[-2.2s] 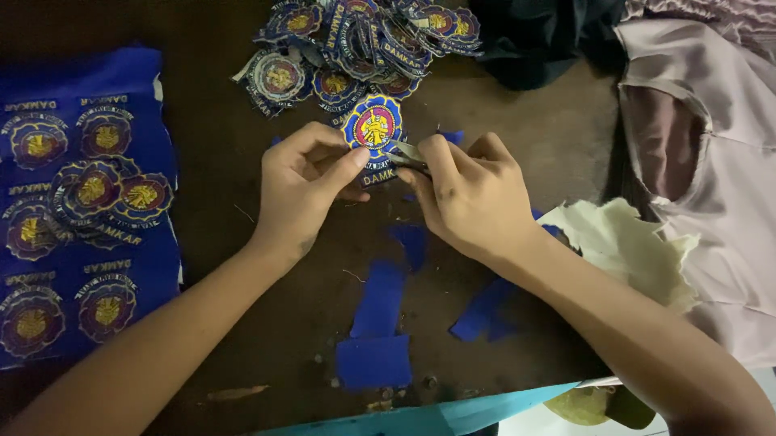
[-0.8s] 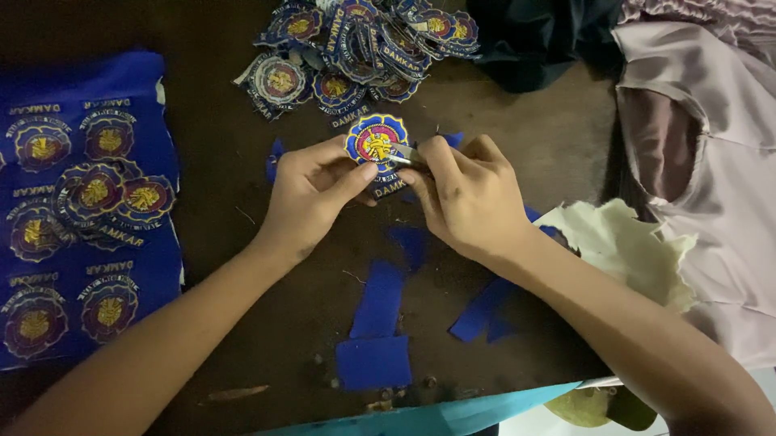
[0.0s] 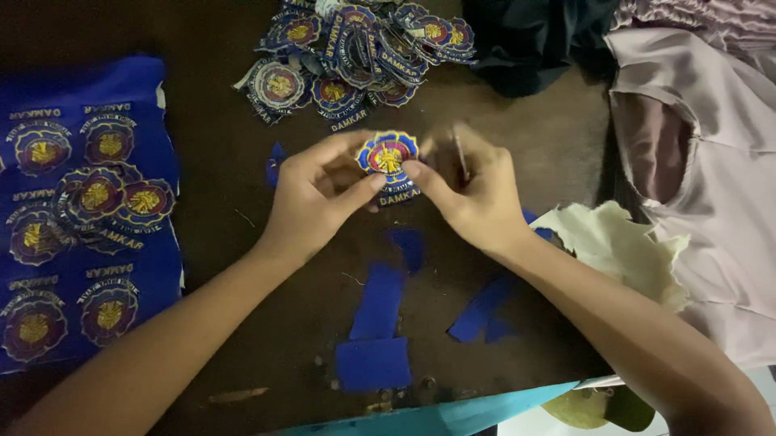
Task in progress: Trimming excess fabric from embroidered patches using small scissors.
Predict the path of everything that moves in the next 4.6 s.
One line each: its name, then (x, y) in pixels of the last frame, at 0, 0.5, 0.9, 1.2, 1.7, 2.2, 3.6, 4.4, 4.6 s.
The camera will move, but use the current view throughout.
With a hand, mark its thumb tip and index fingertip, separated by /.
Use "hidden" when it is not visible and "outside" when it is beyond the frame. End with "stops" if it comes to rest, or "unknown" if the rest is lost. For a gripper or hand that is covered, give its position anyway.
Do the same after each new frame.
small metal thread snips: (461, 157) (409, 166) (411, 154) (410, 158) (408, 160) (405, 161) (411, 159) (405, 166) (400, 168)
blue embroidered DAMKAR patch: (389, 163) (364, 157) (369, 156) (368, 159) (369, 160) (373, 164) (375, 173) stops
left hand: (389, 181)/(379, 139) (361, 153)/(352, 134) (367, 158)/(358, 135) (368, 158)/(360, 136) (366, 158)/(358, 137) (373, 165)/(364, 142) (379, 170)/(376, 148) (372, 166)/(371, 153) (373, 166)/(370, 157)
right hand: (406, 163)/(425, 162) (401, 178)/(418, 152) (400, 171)/(421, 147) (401, 172)/(418, 156) (401, 174)/(416, 158) (400, 172)/(415, 156) (408, 170)/(417, 158) (401, 174)/(414, 163) (402, 176)/(407, 167)

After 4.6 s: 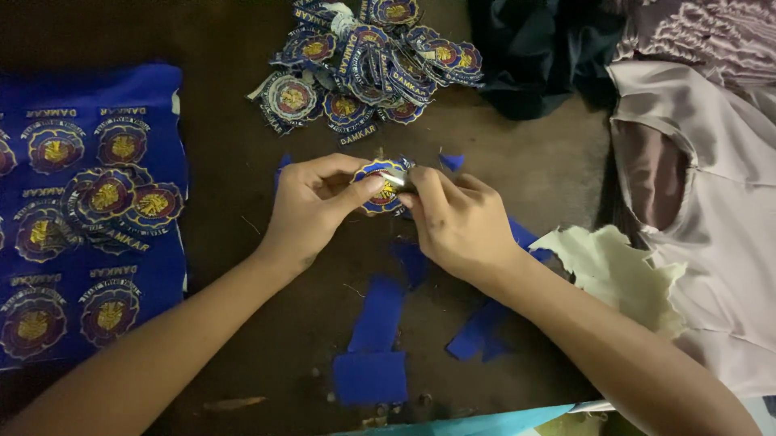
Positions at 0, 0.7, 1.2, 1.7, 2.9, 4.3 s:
small metal thread snips: (406, 182) (453, 188) (445, 194) (463, 168) (411, 179) (461, 126)
blue embroidered DAMKAR patch: (383, 187) (381, 174) (375, 176) (377, 151) (377, 169) (396, 180)
left hand: (380, 179)/(377, 170) (365, 161)/(366, 147) (345, 152)/(359, 141) (366, 161)/(360, 145) (382, 177)/(363, 146) (383, 187)/(394, 161)
right hand: (408, 189)/(413, 181) (415, 182)/(432, 202) (411, 188)/(420, 209) (429, 185)/(415, 193) (404, 193)/(422, 185) (460, 134)/(467, 147)

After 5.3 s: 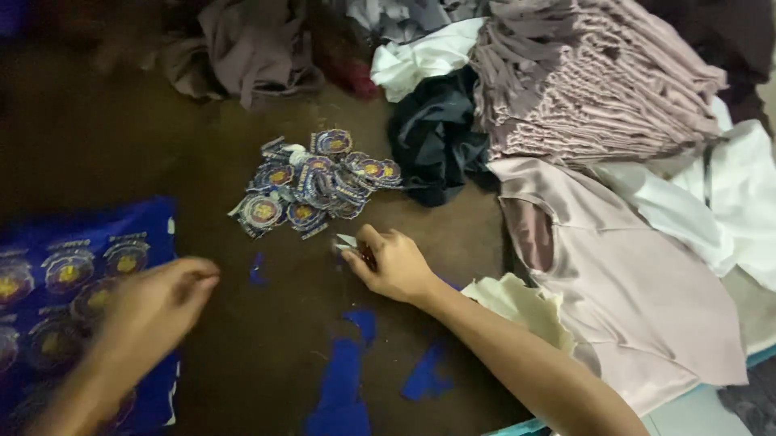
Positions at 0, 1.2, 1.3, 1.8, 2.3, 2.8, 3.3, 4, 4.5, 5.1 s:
small metal thread snips: (355, 247) (351, 252) (353, 260) (369, 269) (377, 274) (350, 275) (328, 286) (332, 285) (328, 288) (364, 282)
blue embroidered DAMKAR patch: (304, 216) (326, 272) (327, 279) (331, 284) (320, 279) (307, 263) (309, 266) (308, 269) (308, 272) (319, 271)
left hand: (210, 285)/(214, 272) (326, 293)/(306, 299) (331, 297)/(311, 304) (320, 305)/(300, 277) (303, 292)/(300, 279) (301, 287)/(297, 277) (294, 289)/(299, 277) (299, 292)/(299, 284) (304, 298)/(301, 286) (310, 311)/(312, 281)
right hand: (346, 255)/(365, 251) (318, 263)/(322, 260) (321, 260)/(328, 246) (327, 276)/(327, 266) (338, 274)/(339, 262) (327, 289)/(351, 262) (325, 292)/(333, 277) (330, 295)/(340, 280) (327, 294)/(340, 290) (332, 281)/(352, 290)

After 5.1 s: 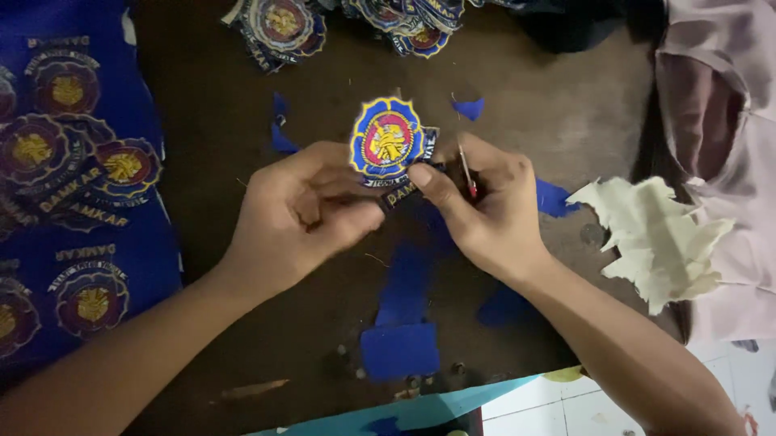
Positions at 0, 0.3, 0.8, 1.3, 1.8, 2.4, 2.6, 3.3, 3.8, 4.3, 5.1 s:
small metal thread snips: (468, 176) (451, 190) (444, 152) (423, 210) (416, 163) (408, 169) (408, 168) (428, 151) (416, 179) (408, 179) (405, 183)
blue embroidered DAMKAR patch: (389, 147) (370, 162) (354, 133) (348, 129) (352, 124) (378, 142) (376, 142) (383, 161) (381, 153) stops
left hand: (377, 213)/(380, 164) (386, 203)/(378, 175) (349, 163)/(354, 158) (343, 155)/(343, 171) (334, 150)/(338, 174) (349, 169)/(359, 189) (350, 166)/(352, 191) (353, 172)/(348, 198) (348, 163)/(352, 166) (351, 161)/(354, 161) (357, 163)/(360, 160)
right hand: (413, 168)/(441, 185) (408, 178)/(433, 203) (428, 172)/(442, 123) (374, 207)/(385, 208) (406, 177)/(429, 160) (400, 181)/(424, 168) (402, 181)/(422, 164) (421, 164)/(438, 147) (399, 193)/(434, 185) (399, 195)/(431, 187) (397, 197)/(429, 196)

